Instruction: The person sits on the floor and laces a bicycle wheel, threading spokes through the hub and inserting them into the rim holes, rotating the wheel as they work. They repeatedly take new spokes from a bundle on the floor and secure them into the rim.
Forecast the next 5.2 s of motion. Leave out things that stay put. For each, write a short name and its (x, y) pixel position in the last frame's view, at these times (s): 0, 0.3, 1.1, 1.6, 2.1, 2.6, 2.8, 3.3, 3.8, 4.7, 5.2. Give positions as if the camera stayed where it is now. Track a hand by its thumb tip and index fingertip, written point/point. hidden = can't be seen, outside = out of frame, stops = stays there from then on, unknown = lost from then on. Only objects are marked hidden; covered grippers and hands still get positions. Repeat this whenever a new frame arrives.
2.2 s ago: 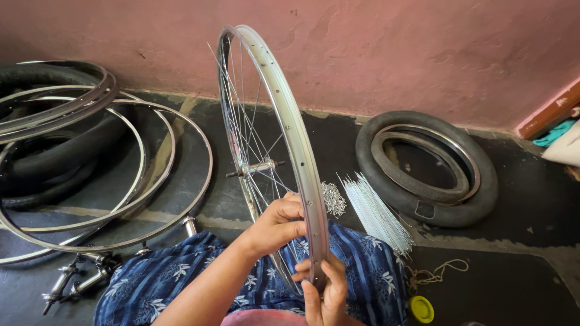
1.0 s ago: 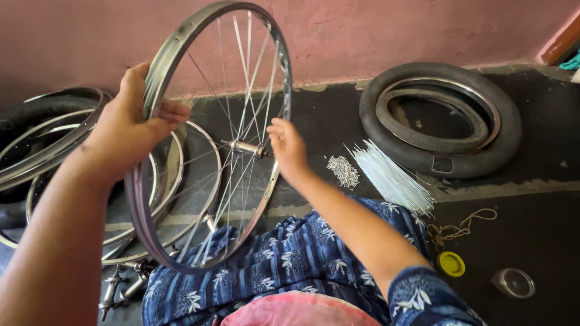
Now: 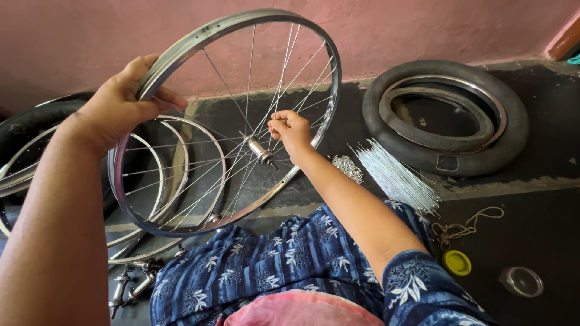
silver spoked bicycle wheel: (236, 132) (234, 132) (233, 133) (234, 131) (229, 131) (226, 133) (222, 133) (231, 121) (231, 122) (242, 132) (238, 136)
left hand: (154, 114)/(172, 62) (152, 115)/(168, 62) (148, 114)/(161, 64) (146, 112)/(156, 62) (133, 118)/(138, 70) (146, 116)/(133, 66) (139, 115)/(130, 65) (156, 94)/(152, 47) (157, 93)/(148, 45) (168, 108)/(170, 57) (162, 112)/(163, 62)
right hand: (271, 122)/(272, 117) (271, 122)/(271, 118) (262, 128)/(262, 124) (259, 129)/(257, 125) (254, 129)/(253, 126) (316, 136)/(315, 128) (367, 168)/(367, 165) (374, 174)/(375, 172) (288, 121)/(289, 113) (265, 59)/(259, 64) (251, 6)/(261, 39)

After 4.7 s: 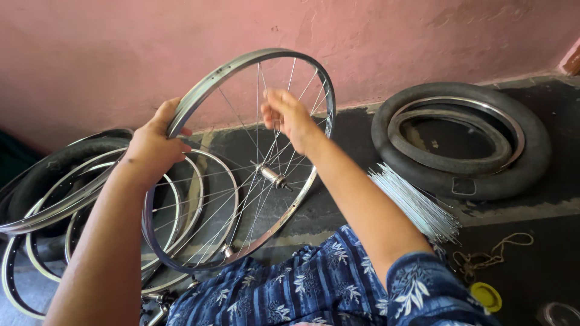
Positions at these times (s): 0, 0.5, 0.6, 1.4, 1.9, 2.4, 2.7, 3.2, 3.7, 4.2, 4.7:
silver spoked bicycle wheel: (249, 165) (246, 169) (245, 168) (230, 165) (232, 162) (227, 167) (216, 176) (213, 176) (214, 174) (229, 178) (237, 172)
thin metal spoke: hidden hidden hidden hidden hidden (363, 140) (313, 166) (298, 179) (299, 181) (298, 190) (280, 178)
left hand: (181, 147)/(184, 102) (176, 151)/(178, 106) (175, 153)/(174, 107) (147, 161)/(141, 121) (144, 156)/(142, 115) (141, 165)/(132, 127) (129, 198)/(110, 153) (127, 217)/(104, 171) (127, 220)/(105, 171) (153, 254)/(130, 207) (185, 240)/(156, 194)
right hand: (271, 97)/(266, 100) (256, 53)/(267, 79) (262, 53)/(275, 79) (379, 183)/(376, 174) (402, 219)/(407, 214) (372, 166)/(371, 163) (314, 177)/(309, 172) (333, 174)/(318, 177) (328, 176)/(314, 180) (314, 187)/(302, 187) (300, 177)/(290, 178)

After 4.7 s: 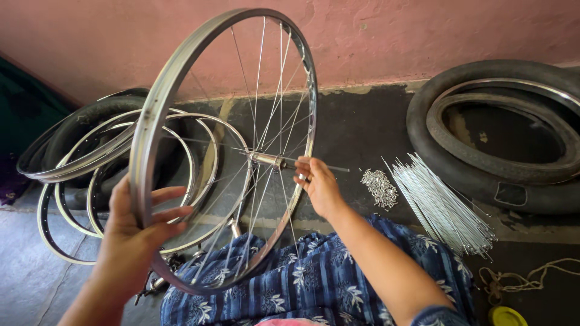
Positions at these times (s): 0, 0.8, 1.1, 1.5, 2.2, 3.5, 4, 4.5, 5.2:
thin metal spoke: (292, 160) (285, 161) (272, 163) (203, 164) hidden hidden hidden hidden hidden
left hand: (173, 225)/(145, 173) (234, 171)/(241, 169) (221, 167)/(226, 167) (166, 162)/(168, 166) (222, 106)/(173, 118) (178, 222)/(179, 209) (180, 206)/(181, 195) (173, 180)/(176, 166) (207, 198)/(208, 185)
right hand: (314, 161)/(303, 160) (292, 168)/(290, 158) (294, 168)/(293, 153) (293, 168)/(296, 160) (288, 172)/(287, 167) (333, 156)/(329, 150) (372, 184)/(368, 183) (357, 173)/(361, 175) (325, 175)/(324, 171)

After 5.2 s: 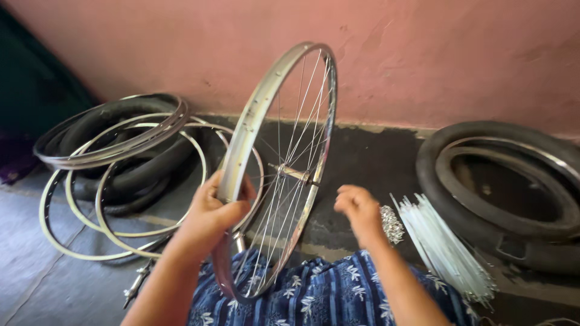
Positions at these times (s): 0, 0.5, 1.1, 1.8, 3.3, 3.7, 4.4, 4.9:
silver spoked bicycle wheel: (281, 172) (307, 185) (311, 196) (310, 195) (303, 201) stops
left hand: (248, 205)/(249, 193) (339, 231)/(338, 218) (344, 255)/(346, 251) (346, 242)/(350, 241) (352, 240)/(355, 236) (352, 239)/(355, 234) (347, 247)/(348, 240) (351, 249)/(359, 243)
right hand: (342, 203)/(341, 199) (315, 312)/(316, 305) outside outside (355, 252)/(354, 242) (352, 255)/(349, 243) (348, 276)/(346, 258) (360, 273)/(351, 260)

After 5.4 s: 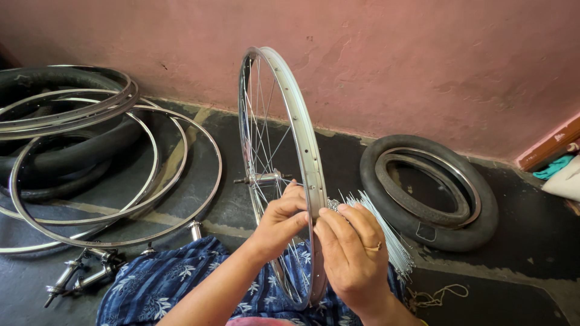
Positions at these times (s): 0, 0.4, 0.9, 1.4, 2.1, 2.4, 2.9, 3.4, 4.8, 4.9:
silver spoked bicycle wheel: (276, 177) (278, 177) (277, 177) (277, 177) (277, 177) (277, 176) (277, 176) (276, 176) (281, 165) (276, 164)
left hand: (312, 217)/(318, 215) (317, 221)/(322, 218) (313, 217)/(323, 215) (318, 220)/(318, 218) (318, 222)/(318, 218) (318, 222)/(318, 218) (317, 217)/(329, 211) (319, 222)/(324, 216) (313, 251)/(299, 201) (292, 258)/(285, 207)
right hand: (317, 230)/(319, 218) (328, 238)/(320, 224) (324, 236)/(321, 224) (324, 226)/(325, 217) (323, 228)/(324, 218) (328, 236)/(324, 222) (326, 231)/(324, 219) (321, 230)/(323, 220) (304, 194)/(312, 184) (324, 195)/(333, 187)

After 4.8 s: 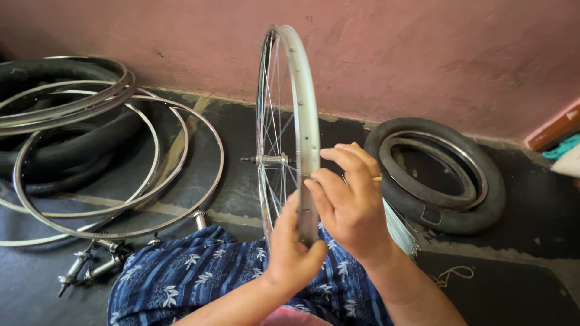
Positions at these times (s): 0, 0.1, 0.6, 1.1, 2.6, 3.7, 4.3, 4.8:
silver spoked bicycle wheel: (284, 152) (279, 151) (245, 148) (253, 145) (202, 141) (223, 138) (232, 138) (242, 150)
thin metal spoke: hidden hidden hidden hidden (381, 198) (306, 162) (298, 162) (274, 162)
left hand: (318, 237)/(303, 188) (297, 245)/(289, 194) (220, 256)/(206, 235) (197, 222)/(183, 175) (132, 220)/(109, 161) (158, 217)/(141, 159) (167, 224)/(154, 168) (202, 198)/(187, 167)
right hand: (308, 181)/(316, 170) (329, 182)/(338, 172) (360, 200)/(361, 197) (363, 223)/(368, 217) (384, 208)/(384, 206) (309, 161)/(301, 159) (296, 162)/(292, 159) (272, 162)/(273, 161)

